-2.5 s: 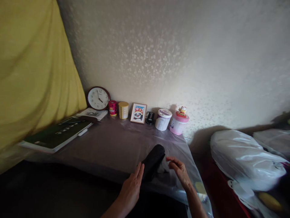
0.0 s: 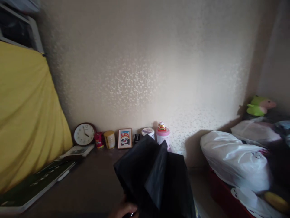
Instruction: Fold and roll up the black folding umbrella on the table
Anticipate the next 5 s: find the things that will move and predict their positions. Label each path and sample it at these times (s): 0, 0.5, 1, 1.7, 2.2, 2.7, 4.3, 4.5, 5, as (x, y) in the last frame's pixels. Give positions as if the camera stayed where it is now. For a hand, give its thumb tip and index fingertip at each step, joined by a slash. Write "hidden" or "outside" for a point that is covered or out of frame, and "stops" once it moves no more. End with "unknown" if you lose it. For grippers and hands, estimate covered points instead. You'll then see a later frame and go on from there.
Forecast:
black folding umbrella: hidden hidden (151, 191) (144, 194) (148, 194) (150, 194) (151, 193) (153, 195) (150, 193)

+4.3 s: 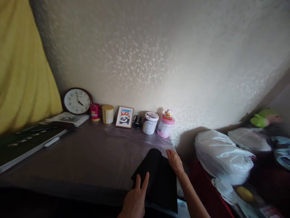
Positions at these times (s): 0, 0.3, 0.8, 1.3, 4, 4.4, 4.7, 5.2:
left hand: (134, 202)/(148, 173) (134, 202)/(146, 173) (135, 203)/(143, 174) (136, 200)/(142, 180) (138, 191)/(145, 171) (137, 188)/(144, 172) (137, 189)/(144, 172) (138, 193)/(139, 174)
right hand: (167, 152)/(165, 152) (174, 166)/(173, 166) (163, 161)/(160, 162) (148, 156)/(149, 154) (168, 165)/(168, 166) (159, 153)/(158, 155) (151, 152)/(152, 150) (149, 168)/(146, 162)

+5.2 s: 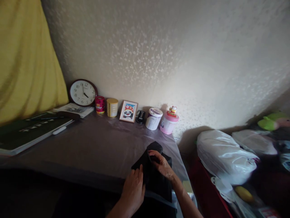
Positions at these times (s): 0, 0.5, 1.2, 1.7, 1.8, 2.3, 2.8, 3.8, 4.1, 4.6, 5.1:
left hand: (140, 184)/(142, 167) (140, 184)/(141, 170) (137, 182)/(147, 165) (136, 183)/(147, 166) (136, 184)/(146, 166) (136, 192)/(147, 166) (138, 192)/(147, 167) (140, 183)/(143, 170) (141, 184)/(150, 167) (139, 182)/(148, 166) (138, 183)/(146, 166)
right hand: (152, 162)/(149, 156) (144, 179)/(144, 158) (149, 155)/(144, 156) (163, 146)/(159, 146) (170, 150)/(167, 150) (171, 159)/(169, 161) (165, 150)/(163, 155) (146, 156)/(143, 153) (147, 159)/(143, 158) (152, 148)/(147, 147) (163, 145)/(161, 147)

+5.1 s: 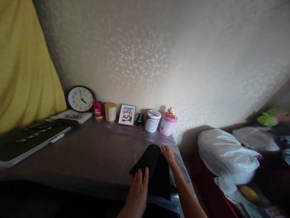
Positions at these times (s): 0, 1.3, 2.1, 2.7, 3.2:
left hand: (138, 188)/(146, 170) (137, 197)/(145, 170) (137, 189)/(140, 173) (139, 183)/(145, 168) (144, 185)/(146, 167)
right hand: (163, 147)/(160, 149) (161, 154)/(159, 158) (147, 155)/(145, 154) (147, 164)/(142, 163) (151, 145)/(147, 146)

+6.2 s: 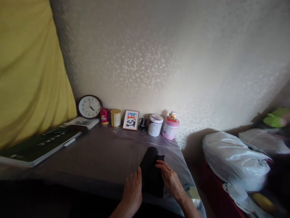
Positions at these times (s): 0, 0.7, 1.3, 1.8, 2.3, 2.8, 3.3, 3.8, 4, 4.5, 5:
right hand: (165, 172)/(156, 167) (149, 158)/(144, 157) (144, 159)/(142, 160) (143, 163)/(140, 164) (152, 152)/(148, 149) (145, 160)/(141, 158) (166, 158)/(164, 159) (160, 161)/(160, 162) (160, 160)/(158, 163) (149, 152)/(151, 151) (153, 160)/(150, 163)

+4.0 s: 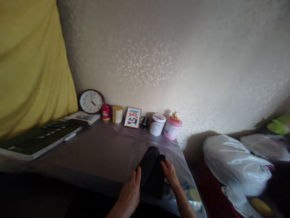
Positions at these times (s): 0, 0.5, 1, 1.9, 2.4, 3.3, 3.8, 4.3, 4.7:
left hand: (133, 188)/(140, 168) (132, 191)/(140, 169) (135, 188)/(138, 167) (139, 186)/(138, 171) (136, 188)/(142, 169) (136, 187)/(137, 171) (138, 186)/(137, 170) (138, 187)/(136, 171) (142, 188)/(136, 170)
right hand: (161, 161)/(160, 163) (151, 152)/(152, 150) (156, 161)/(152, 163) (145, 166)/(141, 163) (143, 165)/(138, 163) (167, 154)/(164, 157) (162, 164)/(161, 164) (154, 158)/(154, 155) (150, 156)/(151, 153)

